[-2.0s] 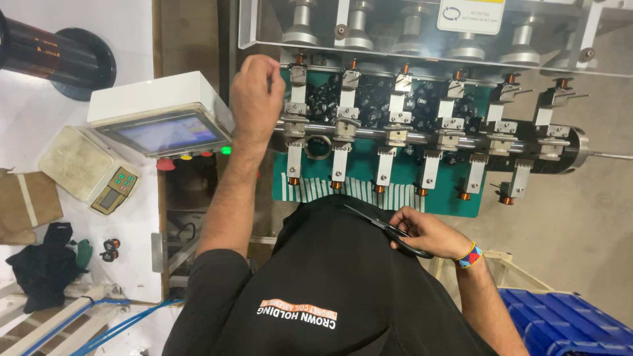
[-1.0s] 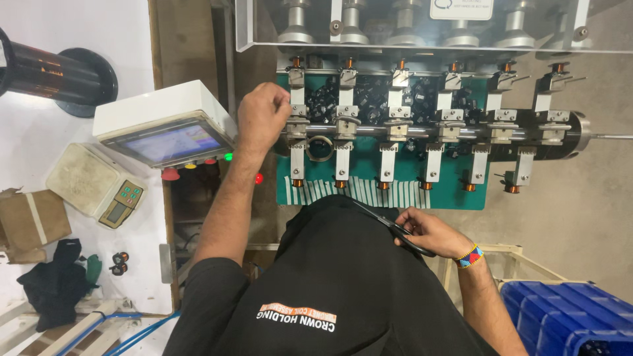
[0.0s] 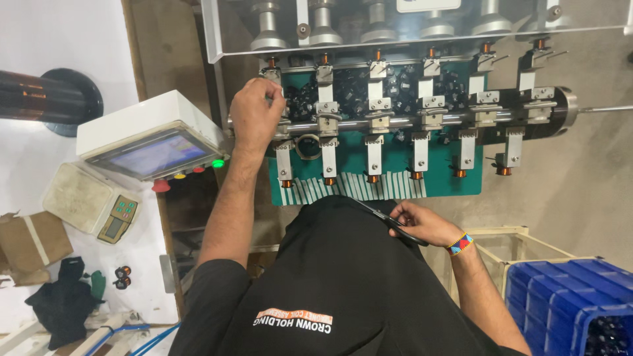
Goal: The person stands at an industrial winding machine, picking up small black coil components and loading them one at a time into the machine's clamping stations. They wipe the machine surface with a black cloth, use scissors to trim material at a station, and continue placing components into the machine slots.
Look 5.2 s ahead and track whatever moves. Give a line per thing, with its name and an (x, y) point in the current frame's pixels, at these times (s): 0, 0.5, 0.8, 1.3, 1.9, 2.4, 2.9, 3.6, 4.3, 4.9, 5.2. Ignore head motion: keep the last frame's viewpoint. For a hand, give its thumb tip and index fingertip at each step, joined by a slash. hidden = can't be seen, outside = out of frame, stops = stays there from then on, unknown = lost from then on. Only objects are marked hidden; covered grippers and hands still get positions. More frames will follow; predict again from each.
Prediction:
black bobbin with copper coil: (503, 171) (503, 171) (503, 171) (503, 171) (503, 171) (499, 169) (458, 220) (395, 193) (392, 186) (415, 196) (435, 203)
left hand: (278, 93)/(274, 94) (363, 94)/(349, 73) (369, 85)/(367, 84) (446, 118)/(438, 112) (484, 180)/(475, 180) (487, 171)/(487, 177) (453, 228)/(462, 207) (385, 197)/(384, 182) (384, 185)/(383, 180) (412, 202)/(399, 180) (429, 209)/(422, 178)
right hand: (393, 231)/(393, 220) (439, 136)/(451, 124) (438, 145)/(441, 134) (458, 203)/(457, 197) (461, 208)/(459, 199) (493, 160)/(475, 159) (451, 199)/(450, 222) (398, 226)/(389, 231) (416, 170)/(415, 161) (438, 206)/(434, 201) (438, 204)/(431, 197)

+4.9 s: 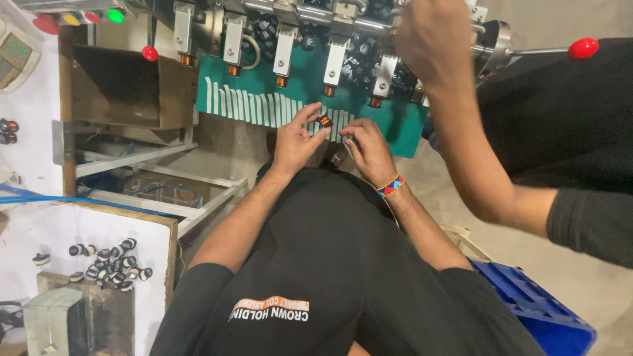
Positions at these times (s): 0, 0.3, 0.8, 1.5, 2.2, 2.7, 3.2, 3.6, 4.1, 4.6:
black bobbin with copper coil: (324, 122) (337, 127) (318, 130) (293, 135) (294, 132) (333, 133) (382, 136) (388, 114) stops
black bobbin with copper coil: (376, 102) (376, 102) (376, 102) (376, 102) (376, 102) (376, 102) (376, 102) (376, 102) (376, 104) (305, 129)
white tape strip: (350, 127) (339, 119) (320, 124) (299, 124) (294, 131) (329, 129) hidden hidden hidden hidden
left hand: (325, 132)/(317, 104) (337, 141)/(335, 102) (309, 145)/(316, 125) (288, 127)/(293, 105) (286, 134)/(301, 127) (319, 138)/(333, 98) (364, 123)/(384, 107) (346, 104)/(339, 105) (367, 130)/(369, 126) (304, 138)/(316, 121)
right hand: (347, 141)/(344, 134) (343, 134)/(338, 123) (318, 135)/(321, 110) (300, 142)/(297, 144) (301, 132)/(300, 127) (328, 144)/(335, 124) (370, 139)/(378, 124) (373, 140)/(378, 127) (377, 101)/(363, 112) (327, 123)/(318, 146)

